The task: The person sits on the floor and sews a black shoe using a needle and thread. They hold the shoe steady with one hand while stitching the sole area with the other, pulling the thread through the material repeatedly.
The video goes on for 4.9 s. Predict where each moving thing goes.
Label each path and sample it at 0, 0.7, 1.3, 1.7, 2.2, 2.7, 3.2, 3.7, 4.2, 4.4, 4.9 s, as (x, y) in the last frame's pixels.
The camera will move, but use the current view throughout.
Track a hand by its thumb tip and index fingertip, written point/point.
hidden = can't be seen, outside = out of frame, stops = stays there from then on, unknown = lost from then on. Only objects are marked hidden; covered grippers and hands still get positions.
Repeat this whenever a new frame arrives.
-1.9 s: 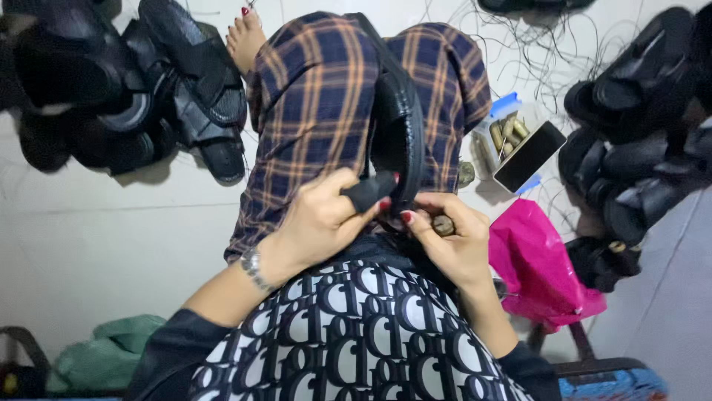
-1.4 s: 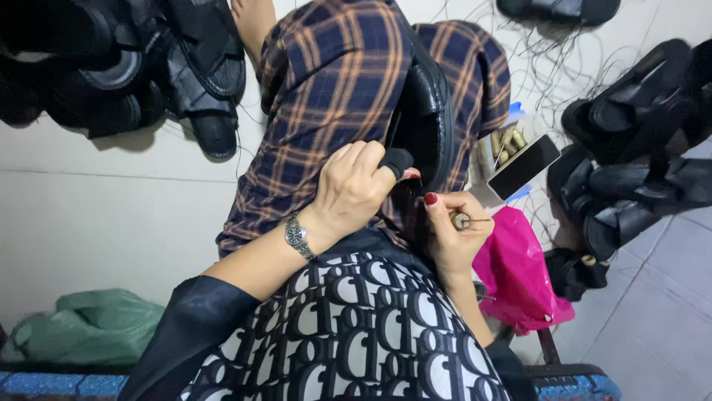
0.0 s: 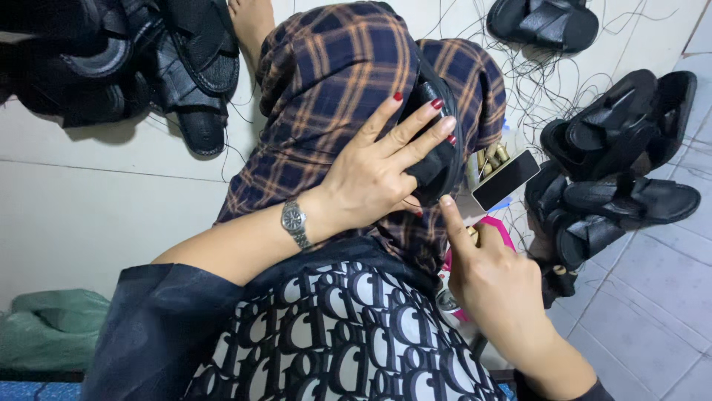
black sandal: (438, 128) (435, 125) (419, 144) (419, 144) (419, 144) (426, 139) stops
wooden-handled sewing awl: (471, 233) (450, 212) (428, 230) (429, 227) (456, 273) (450, 254) (467, 254) (448, 250) (671, 314) (496, 256) (455, 242)
black sewing thread: hidden hidden (388, 232) (400, 214) (417, 242) (415, 231) (427, 239) (411, 226) (425, 223) (427, 232) (418, 217)
left hand: (420, 214)/(406, 182) (436, 198)/(393, 172) (374, 266)/(360, 255) (391, 220)/(395, 204) (380, 208)/(382, 205) (401, 220)/(394, 204) (404, 222)/(395, 209) (398, 211)/(382, 217) (233, 104)/(221, 97) (374, 214)/(377, 210) (405, 196)/(376, 208)
right hand: (460, 253)/(448, 201) (447, 225)/(436, 200) (427, 246)/(431, 228) (431, 237)/(428, 221) (445, 289)/(449, 248) (411, 247)/(431, 225) (432, 252)/(436, 253) (413, 242)/(409, 231) (666, 281)/(658, 299) (487, 236)/(491, 211) (423, 222)/(423, 228)

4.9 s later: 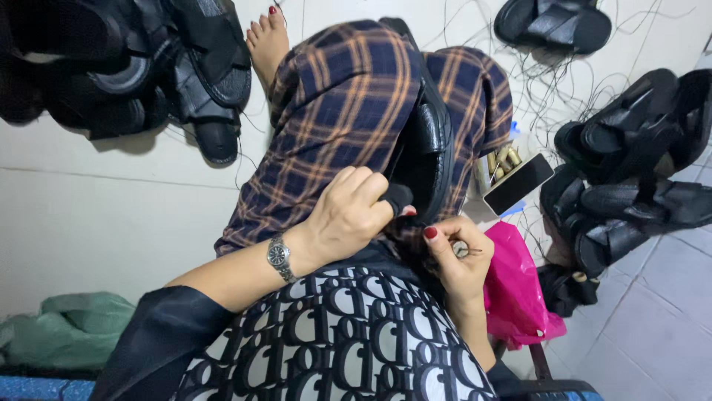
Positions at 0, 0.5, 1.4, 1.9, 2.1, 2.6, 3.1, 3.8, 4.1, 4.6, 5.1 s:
black sandal: (426, 139) (426, 139) (437, 140) (443, 138) (442, 138) (437, 132) (427, 157) (427, 157) (427, 157) (417, 158) (421, 156)
wooden-handled sewing awl: (459, 248) (434, 325) (473, 245) (457, 237) (469, 239) (445, 221) (432, 243) (425, 236) (441, 241) (460, 282) (483, 259)
black sewing thread: (421, 224) (408, 275) hidden hidden hidden hidden (398, 236) (398, 224) (419, 235) (417, 251) (434, 250)
left hand: (405, 203)/(377, 215) (414, 256)/(387, 239) (417, 231)/(400, 196) (417, 232)/(399, 198) (418, 234)/(398, 203) (406, 228)/(399, 178) (374, 255)/(350, 244) (392, 230)/(394, 215) (403, 247)/(413, 226) (408, 234)/(409, 209) (406, 231)/(409, 219)
right hand: (426, 228)/(427, 234) (416, 326)/(405, 309) (467, 267)/(447, 219) (459, 245)/(447, 221) (463, 250)/(459, 222) (451, 230)/(445, 212) (435, 261)/(432, 241) (435, 248)/(430, 235) (462, 286)/(445, 242) (423, 275)/(438, 254) (452, 266)/(455, 265)

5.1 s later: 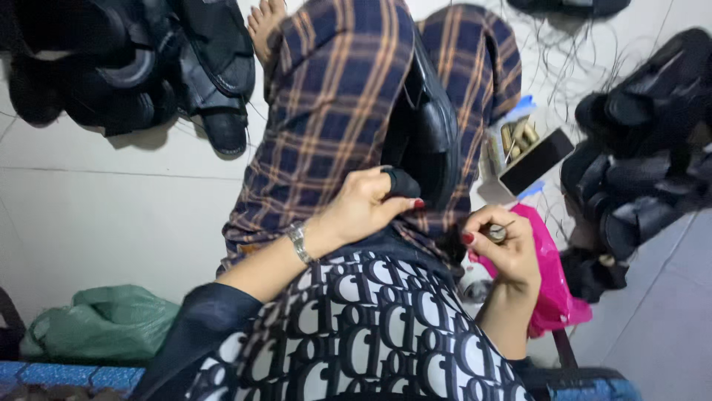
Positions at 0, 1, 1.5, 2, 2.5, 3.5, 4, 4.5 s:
wooden-handled sewing awl: (495, 232) (465, 237) (461, 217) (491, 260) (472, 243) (456, 217) (446, 209) (436, 219)
black sewing thread: (443, 223) (412, 215) (420, 190) (399, 200) (392, 191) hidden hidden (410, 218)
left hand: (413, 203)/(415, 190) (385, 199)/(371, 199) (410, 159)/(389, 169) (259, 127)/(259, 141) (216, 103)/(205, 116) (416, 207)/(395, 176) (425, 205)/(391, 174) (398, 250)/(400, 233)
right hand: (462, 239)/(465, 239) (434, 221)/(448, 198) (430, 199)/(431, 204) (472, 261)/(459, 240) (469, 250)/(460, 214) (459, 223)/(439, 198) (441, 220)/(432, 196) (445, 236)/(438, 207)

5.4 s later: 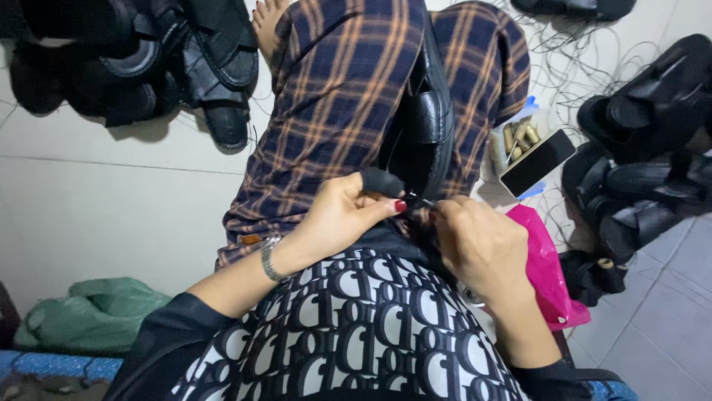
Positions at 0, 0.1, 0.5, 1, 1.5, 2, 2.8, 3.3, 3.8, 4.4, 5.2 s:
wooden-handled sewing awl: (431, 205) (431, 208) (477, 265) (463, 240) (461, 237) (469, 234) (460, 240) (552, 256) (455, 234) (437, 268) (472, 213)
black sewing thread: (408, 199) (415, 208) (422, 224) (430, 227) (421, 214) (428, 217) (412, 217) (479, 226) (405, 215) (401, 227) hidden
left hand: (401, 209)/(403, 188) (409, 214)/(412, 196) (385, 192)/(377, 199) (405, 197)/(389, 201) (412, 203)/(409, 169) (416, 203)/(408, 176) (403, 231)/(402, 220) (404, 194)/(393, 193) (388, 202)/(372, 203) (397, 180)/(400, 194) (412, 210)/(382, 180)
right hand: (440, 218)/(438, 202) (447, 223)/(438, 202) (444, 268)/(462, 221) (424, 239)/(447, 216) (425, 222)/(431, 217) (428, 225)/(435, 225) (426, 226)/(413, 217) (575, 236)/(578, 238) (420, 219)/(428, 201) (393, 252)/(394, 248) (459, 223)/(441, 191)

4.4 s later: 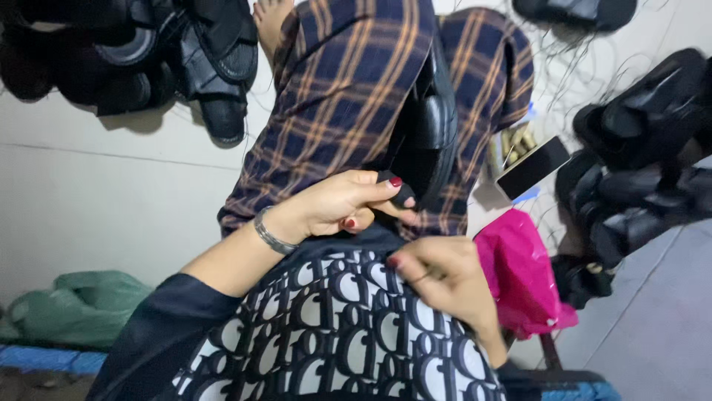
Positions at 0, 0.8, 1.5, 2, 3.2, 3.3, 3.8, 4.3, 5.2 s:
black sandal: (428, 123) (434, 115) (438, 115) (439, 109) (426, 116) stops
wooden-handled sewing awl: (436, 271) (473, 216) (461, 205) (446, 193) (429, 202) (429, 204) (435, 204) (431, 205) (487, 252)
black sewing thread: (400, 228) hidden hidden hidden (405, 202) (398, 196) (408, 200) (415, 205) (435, 222)
left hand: (398, 180)/(400, 195) (412, 210)/(382, 180) (419, 207)/(393, 173) (423, 204)/(387, 170) (398, 206)/(406, 187) (399, 198)/(401, 182) (341, 203)/(361, 176) (401, 246)/(410, 235) (410, 207)/(418, 178)
right hand: (393, 254)/(394, 250) (459, 225)/(442, 193) (462, 215)/(442, 195) (452, 208)/(441, 192) (446, 218)/(438, 200) (443, 215)/(438, 201) (445, 217)/(442, 200) (448, 219)/(438, 198) (451, 256)/(460, 210)

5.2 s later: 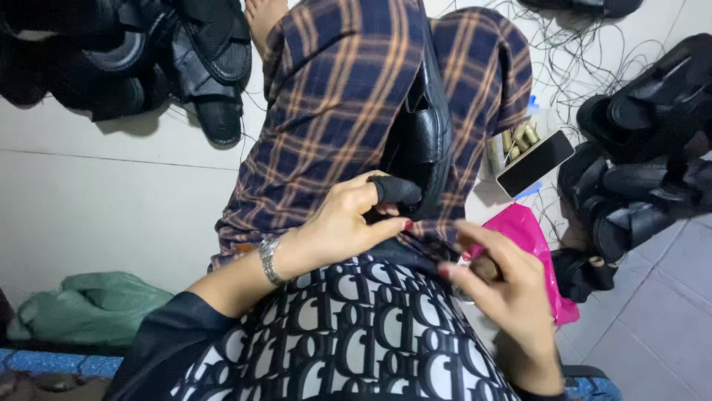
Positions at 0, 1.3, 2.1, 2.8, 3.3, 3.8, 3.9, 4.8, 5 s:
wooden-handled sewing awl: (484, 267) (454, 240) (639, 280) (456, 230) (469, 244) (469, 228) (469, 230) (435, 212) (429, 210)
black sewing thread: (432, 236) (404, 217) (417, 222) (416, 201) (392, 199) hidden hidden hidden hidden
left hand: (406, 221)/(415, 192) (389, 200)/(387, 198) (268, 128)/(249, 119) (405, 164)/(386, 177) (205, 102)/(193, 118) (403, 229)/(408, 171) (407, 222)/(402, 179) (421, 218)/(386, 182) (426, 227)/(383, 180)
right hand: (448, 271)/(458, 224) (412, 232)/(413, 222) (626, 234)/(635, 236) (425, 207)/(426, 216) (462, 260)/(448, 225) (467, 247)/(437, 204) (464, 252)/(439, 202) (436, 227)/(429, 208) (432, 225)/(427, 208)

